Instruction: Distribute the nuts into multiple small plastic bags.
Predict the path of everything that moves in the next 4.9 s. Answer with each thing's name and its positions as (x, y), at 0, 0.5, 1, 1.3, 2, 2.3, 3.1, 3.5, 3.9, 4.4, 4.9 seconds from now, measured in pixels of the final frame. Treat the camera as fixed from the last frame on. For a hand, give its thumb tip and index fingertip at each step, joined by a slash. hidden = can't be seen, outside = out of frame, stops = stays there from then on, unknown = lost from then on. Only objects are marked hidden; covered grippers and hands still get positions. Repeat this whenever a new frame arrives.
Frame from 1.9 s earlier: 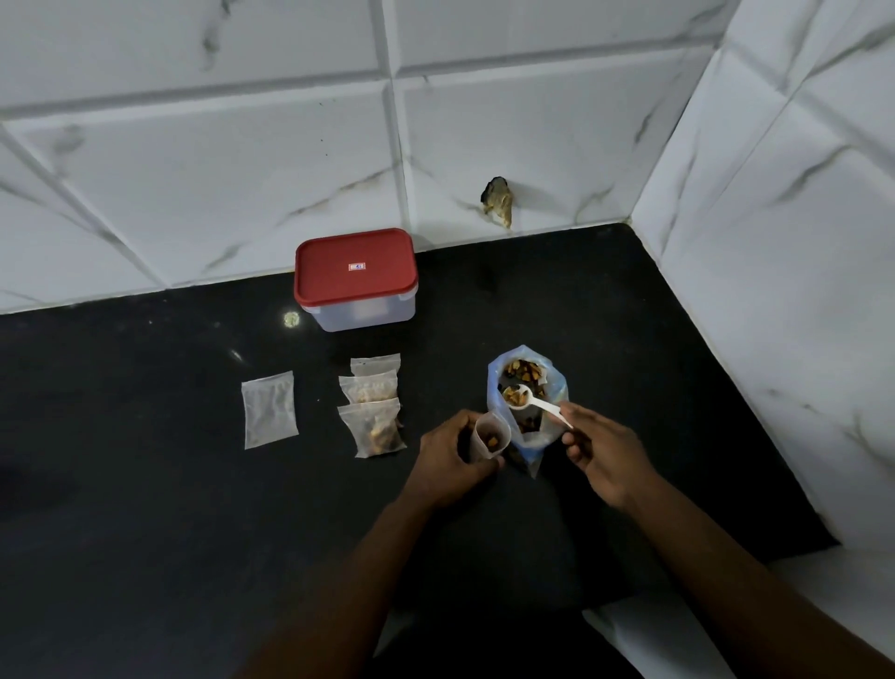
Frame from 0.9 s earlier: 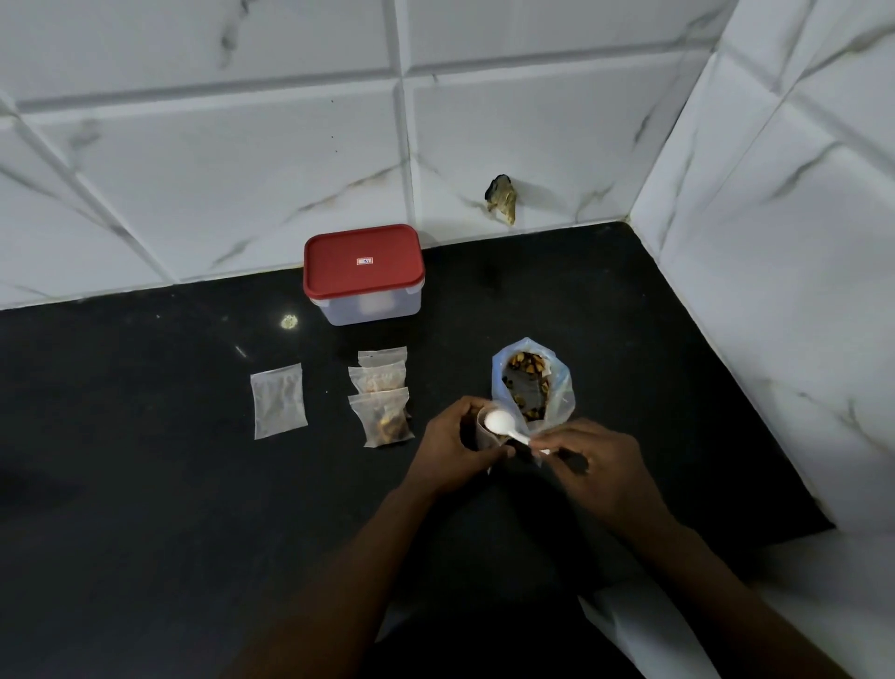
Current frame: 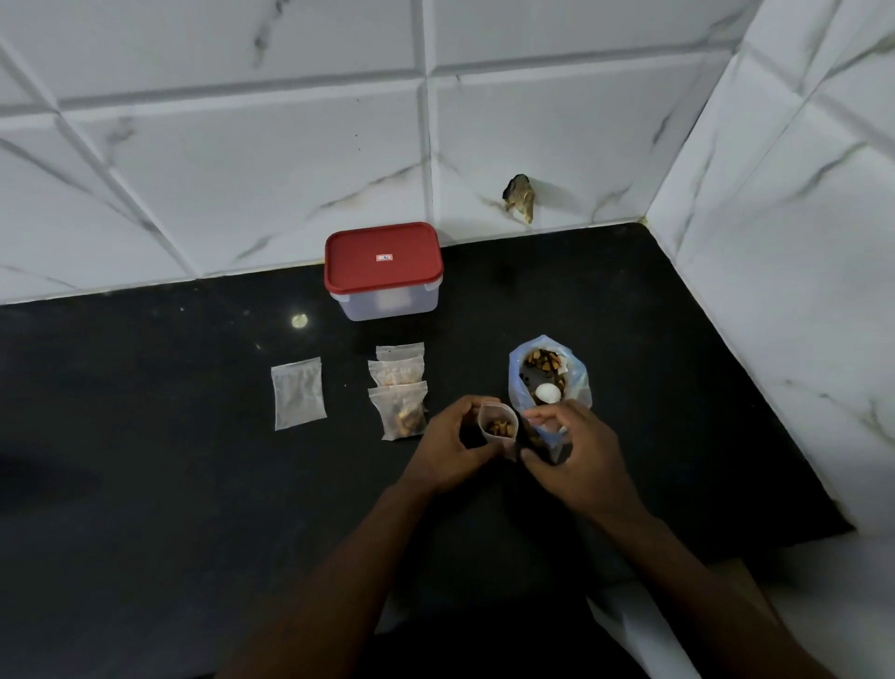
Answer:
small clear zip bag: (499, 428) (459, 444) (418, 452) (416, 449) (409, 439) (402, 435) stops
small clear zip bag: (298, 393) (298, 393) (298, 393) (298, 393) (298, 393) (298, 393) (298, 393) (303, 388) (305, 388) (311, 365) (384, 347)
left hand: (507, 444)/(499, 405) (476, 432)/(454, 434) (406, 445)/(408, 436) (403, 440)/(405, 435) (393, 435)/(398, 427) (377, 422)/(383, 420) (338, 399)/(341, 389) (304, 380)/(280, 366) (316, 378)/(262, 379) (326, 370)/(289, 346) (403, 356)/(388, 323)
right hand: (522, 455)/(527, 417) (475, 452)/(471, 430) (442, 441)/(436, 434) (436, 433)/(428, 432) (415, 426)/(412, 423) (413, 420)/(413, 412) (410, 395)/(412, 383) (323, 364)/(317, 348) (313, 373)/(308, 345) (315, 362)/(308, 358) (374, 351)/(370, 348)

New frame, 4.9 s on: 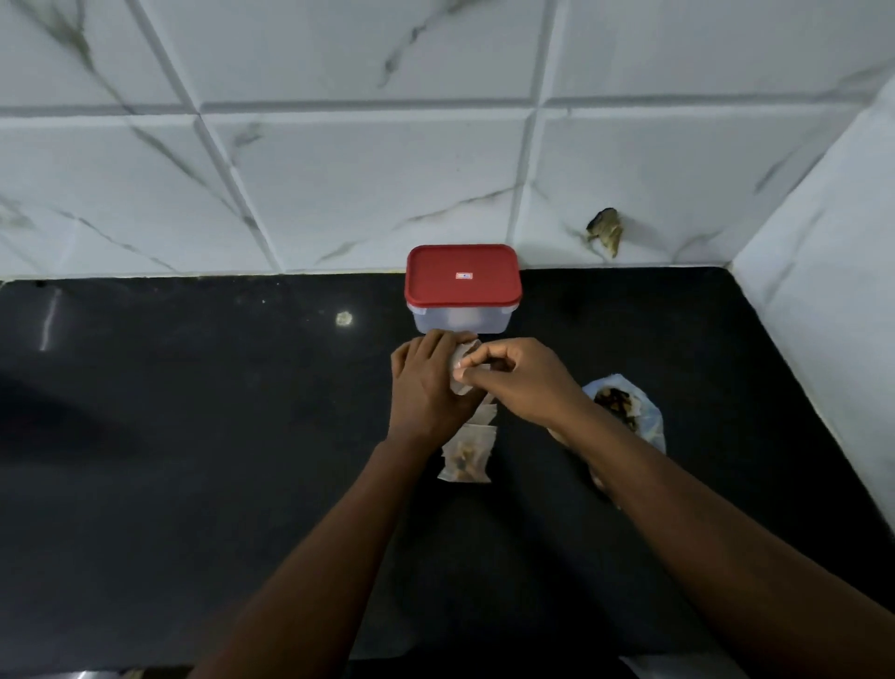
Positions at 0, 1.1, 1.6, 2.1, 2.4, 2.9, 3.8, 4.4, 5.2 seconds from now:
white plastic measuring spoon: hidden (636, 423) (631, 412) (629, 408) (626, 406) (620, 412) (613, 402) (597, 409) (607, 415)
small clear zip bag: (464, 367) (581, 413) (599, 409) (590, 411) (581, 410) (566, 408) (555, 407) (553, 404) (560, 409)
blue plastic bag of nuts: (625, 412) (625, 412) (625, 412) (624, 432) (622, 432) (612, 427) (611, 422) (611, 417) (622, 415)
left hand: (485, 379)/(471, 344) (609, 434)/(580, 388) (629, 433)/(613, 386) (612, 434)/(610, 388) (603, 427)/(602, 388) (586, 427)/(584, 386) (574, 427)/(576, 386) stops
right hand: (462, 372)/(457, 368) (646, 435)/(643, 430) (637, 432)/(636, 434) (635, 432)/(638, 442) (640, 423)/(632, 414) (637, 422)/(630, 414) (638, 413)/(623, 404) (614, 412)/(600, 396) (629, 417)/(611, 407)

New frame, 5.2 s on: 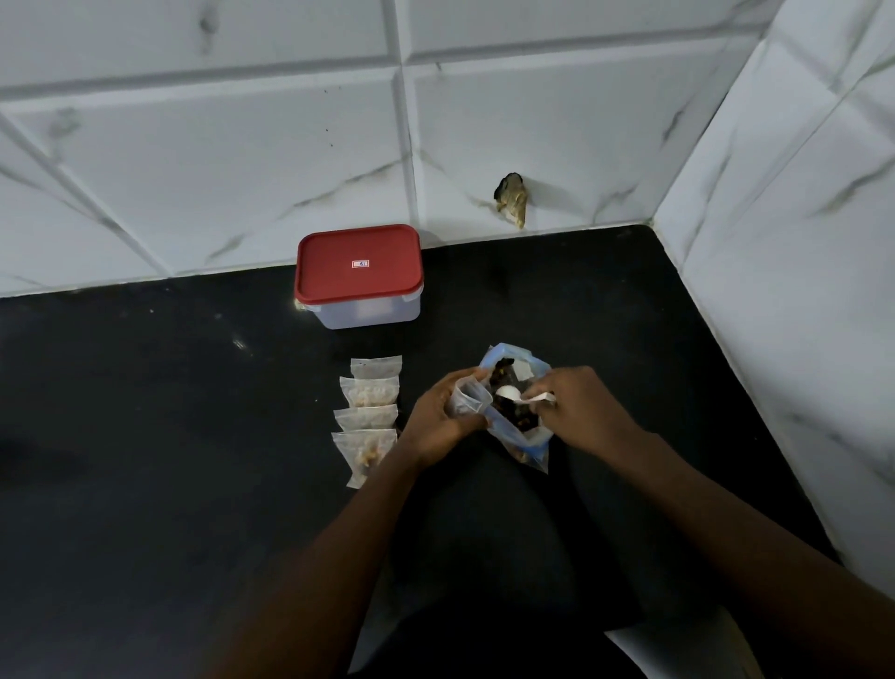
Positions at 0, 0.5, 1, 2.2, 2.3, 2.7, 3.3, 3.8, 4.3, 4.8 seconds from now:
white plastic measuring spoon: (522, 398) (524, 408) (526, 408) (520, 412) (524, 410) (537, 397) (485, 425) (481, 429) (537, 401) (520, 395)
small clear zip bag: (468, 399) (466, 400) (459, 423) (468, 433) (467, 432) (460, 435) (461, 432) (465, 436) (457, 419) (488, 388)
left hand: (482, 418)/(485, 371) (483, 419)/(482, 372) (478, 445)/(473, 395) (481, 459)/(488, 404) (482, 457)/(483, 401) (486, 457)/(471, 406) (484, 454)/(473, 415) (491, 457)/(483, 419) (478, 443)/(469, 395) (502, 411)/(502, 356)
right hand: (539, 401)/(522, 391) (536, 411)/(519, 402) (538, 409)/(524, 400) (532, 419)/(524, 413) (536, 418)/(527, 411) (553, 406)/(541, 399) (503, 428)/(493, 419) (516, 445)/(499, 424) (549, 418)/(545, 403) (517, 403)/(516, 403)

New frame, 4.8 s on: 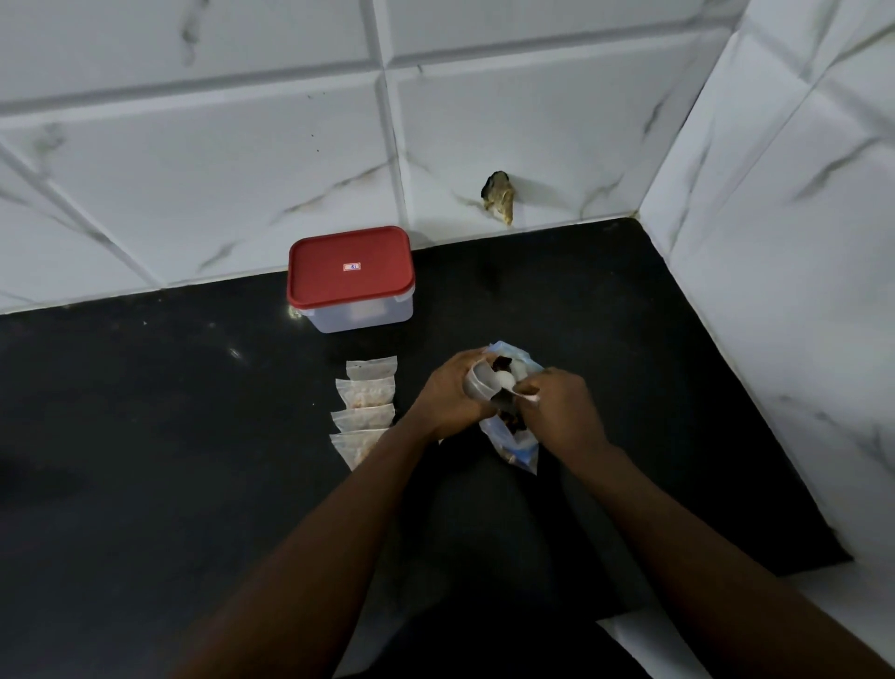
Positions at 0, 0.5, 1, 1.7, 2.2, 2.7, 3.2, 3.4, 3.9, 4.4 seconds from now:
small clear zip bag: (482, 384) (476, 394) (469, 393) (459, 393) (461, 393) (459, 394) (461, 393) (463, 393) (463, 403) (460, 403)
left hand: (498, 406)/(495, 351) (499, 414)/(493, 362) (481, 419)/(487, 368) (468, 413)/(477, 366) (471, 411)/(478, 366) (470, 415)/(476, 366) (474, 411)/(477, 364) (474, 415)/(481, 364) (474, 421)/(484, 381) (478, 423)/(480, 381)
right hand: (512, 397)/(512, 397) (530, 396)/(531, 394) (498, 393)/(505, 389) (514, 387)/(508, 383) (530, 391)/(524, 386) (529, 400)/(521, 399) (520, 396)/(510, 394) (535, 402)/(526, 397) (514, 387)/(508, 384) (514, 395)/(509, 386)

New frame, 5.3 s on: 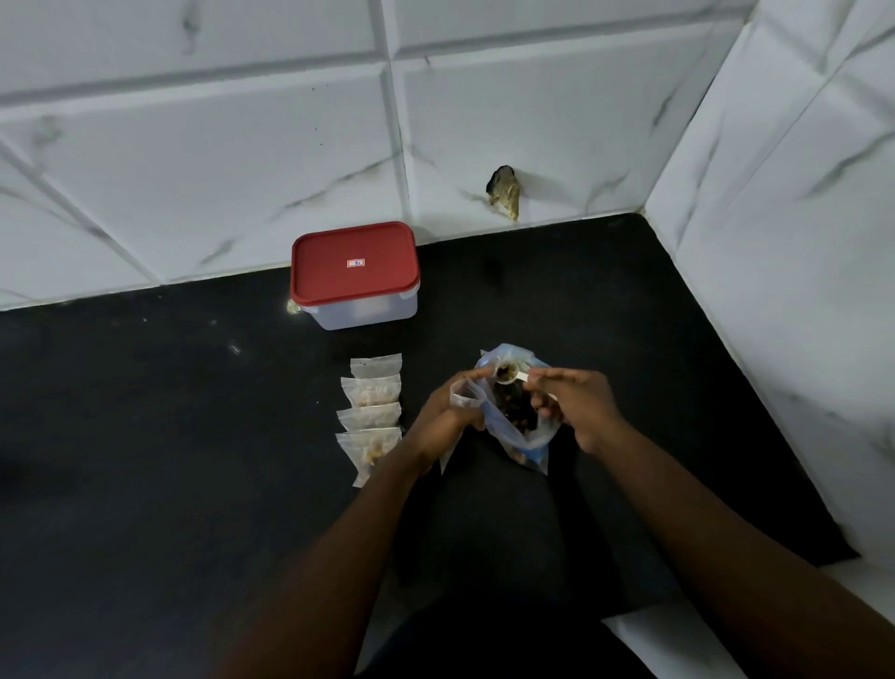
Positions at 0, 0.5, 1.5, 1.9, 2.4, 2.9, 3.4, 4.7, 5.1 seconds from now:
white plastic measuring spoon: (520, 375) (539, 388) (515, 377) (518, 379) (524, 376) (542, 381) (528, 378) (491, 420) (540, 391)
small clear zip bag: (464, 399) (466, 408) (472, 403) (470, 401) (473, 398) (471, 399) (468, 398) (462, 427) (453, 426)
left hand: (479, 417)/(490, 376) (487, 433)/(485, 382) (488, 431)/(491, 380) (488, 421)/(495, 381) (489, 419)/(501, 376) (488, 417)/(495, 364) (484, 416)/(491, 365) (481, 452)/(470, 391) (468, 456)/(451, 391)
right hand: (530, 384)/(528, 377) (552, 394)/(546, 389) (524, 384)/(520, 375) (526, 387)/(523, 378) (533, 383)/(530, 376) (555, 389)/(548, 381) (535, 383)/(534, 375) (500, 432)/(497, 415) (544, 396)/(543, 385)

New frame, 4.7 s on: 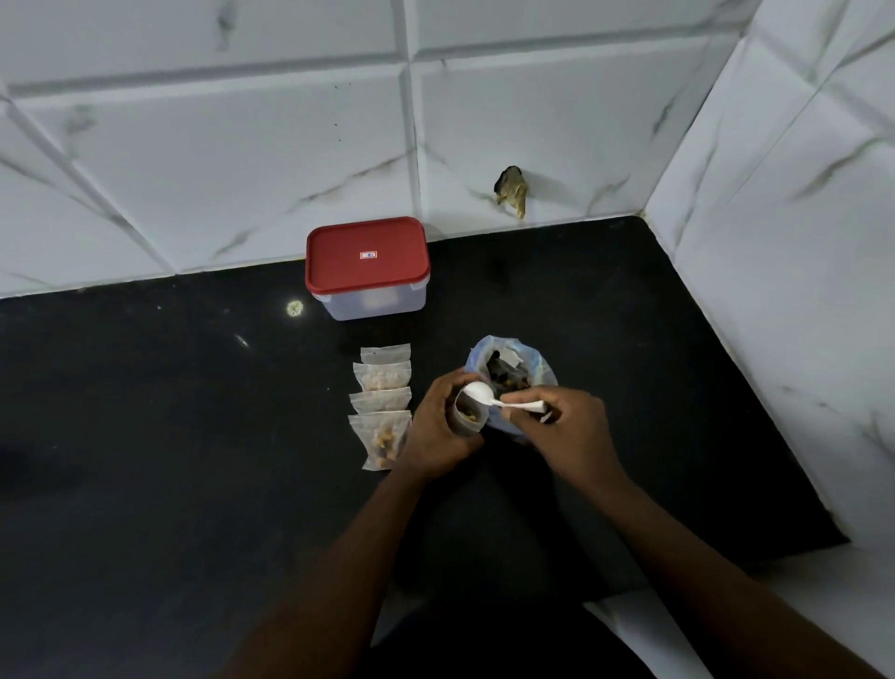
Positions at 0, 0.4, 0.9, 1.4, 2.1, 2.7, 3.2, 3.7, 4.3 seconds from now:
white plastic measuring spoon: (499, 402) (546, 377) (519, 388) (522, 389) (526, 402) (522, 410) (537, 409) (544, 392) (519, 412)
small clear zip bag: (470, 412) (461, 412) (475, 419) (480, 420) (482, 427) (474, 436) stops
left hand: (489, 435)/(478, 378) (474, 441)/(460, 378) (488, 443)/(477, 393) (494, 444)/(480, 389) (507, 451)/(485, 393) (490, 459)/(482, 407) (486, 459)/(491, 409) (487, 468)/(479, 416) (480, 462)/(479, 419)
right hand: (508, 413)/(505, 398) (550, 382)/(549, 371) (526, 391)/(520, 388) (524, 395)/(519, 393) (543, 396)/(530, 397) (535, 407)/(527, 408) (542, 407)/(535, 405) (557, 395)/(547, 389) (533, 416)/(520, 410)

